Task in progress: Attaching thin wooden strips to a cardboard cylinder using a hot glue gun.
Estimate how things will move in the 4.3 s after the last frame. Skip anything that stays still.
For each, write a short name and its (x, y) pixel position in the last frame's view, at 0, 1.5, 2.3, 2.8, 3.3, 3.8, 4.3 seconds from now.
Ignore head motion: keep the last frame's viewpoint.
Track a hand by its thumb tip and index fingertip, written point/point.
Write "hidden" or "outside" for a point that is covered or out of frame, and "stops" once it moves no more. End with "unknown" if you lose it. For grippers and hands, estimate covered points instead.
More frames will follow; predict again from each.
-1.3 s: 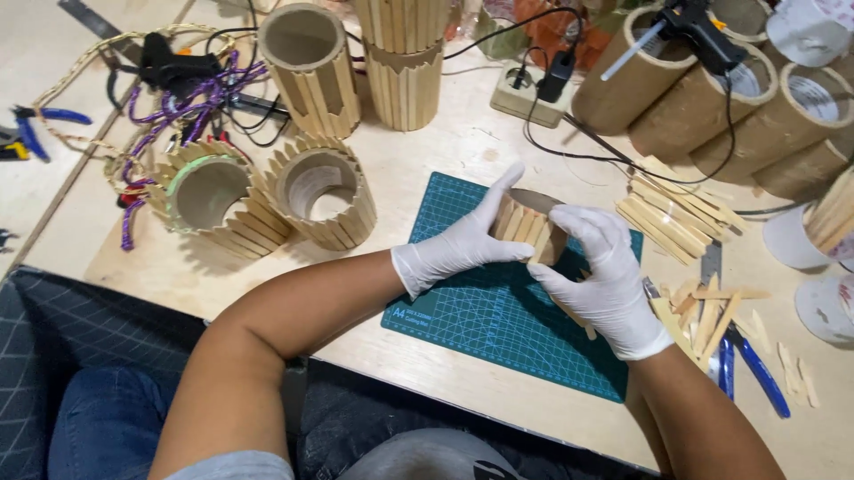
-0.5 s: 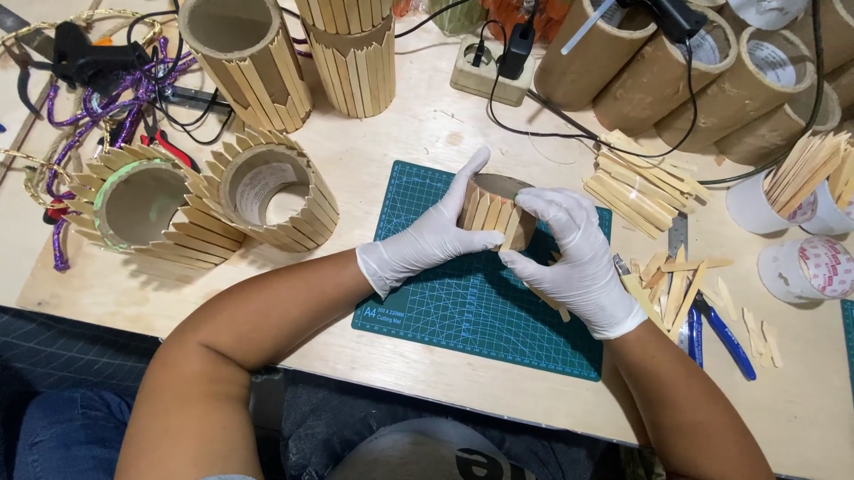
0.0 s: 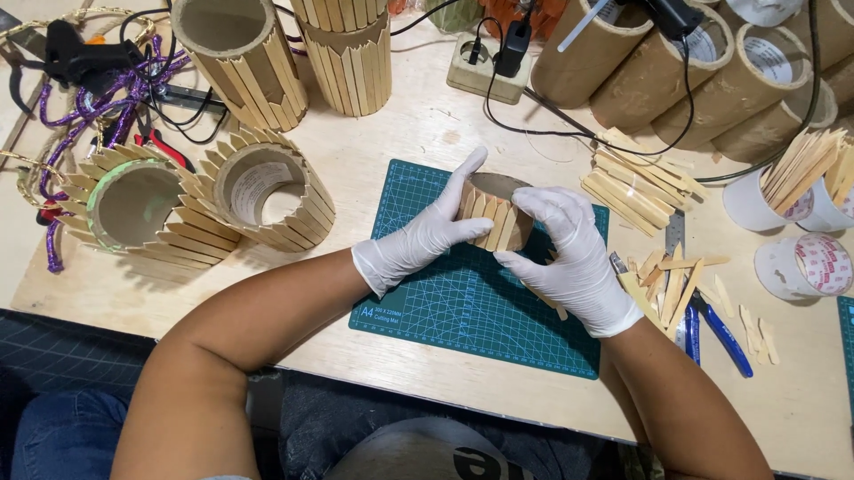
black hot glue gun with long glue stick: (663, 9) outside (675, 139) (595, 253) (581, 251) (571, 256) (572, 263)
right hand: (498, 255)/(517, 194) (643, 9)/outside (646, 189)/(657, 173) (551, 270)/(564, 262) (562, 280)/(570, 246) (554, 279)/(564, 256) (549, 291)/(563, 259)

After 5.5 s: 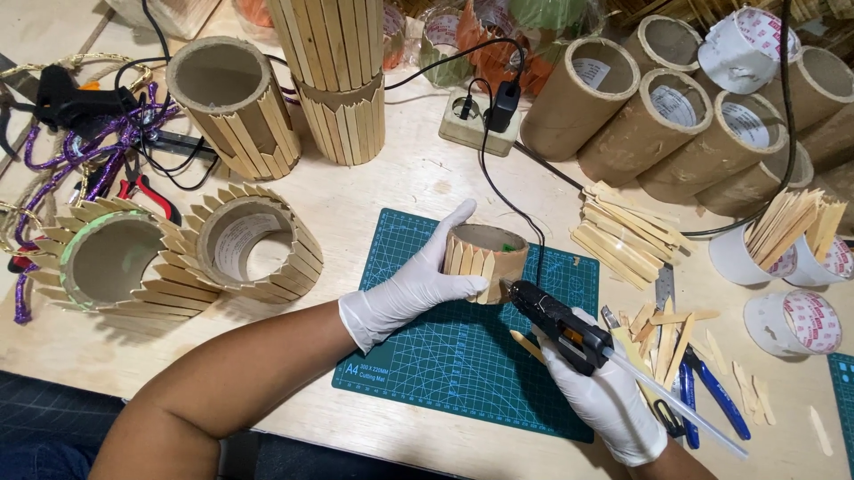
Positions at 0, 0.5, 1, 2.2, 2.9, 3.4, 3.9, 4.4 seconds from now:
black hot glue gun with long glue stick: (562, 327) (562, 326) (564, 327) (633, 212) (627, 63) stops
short pointed wooden strip: (558, 327) (558, 327) (558, 327) (558, 327) (558, 327) (552, 326) (559, 298) (510, 290)
right hand: (582, 327)/(571, 308) (579, 325)/(568, 309) (580, 321)/(558, 312) (617, 245)/(621, 234) (660, 84)/(676, 46) (556, 330)/(545, 313) (549, 304)/(545, 247) (506, 287)/(514, 250)

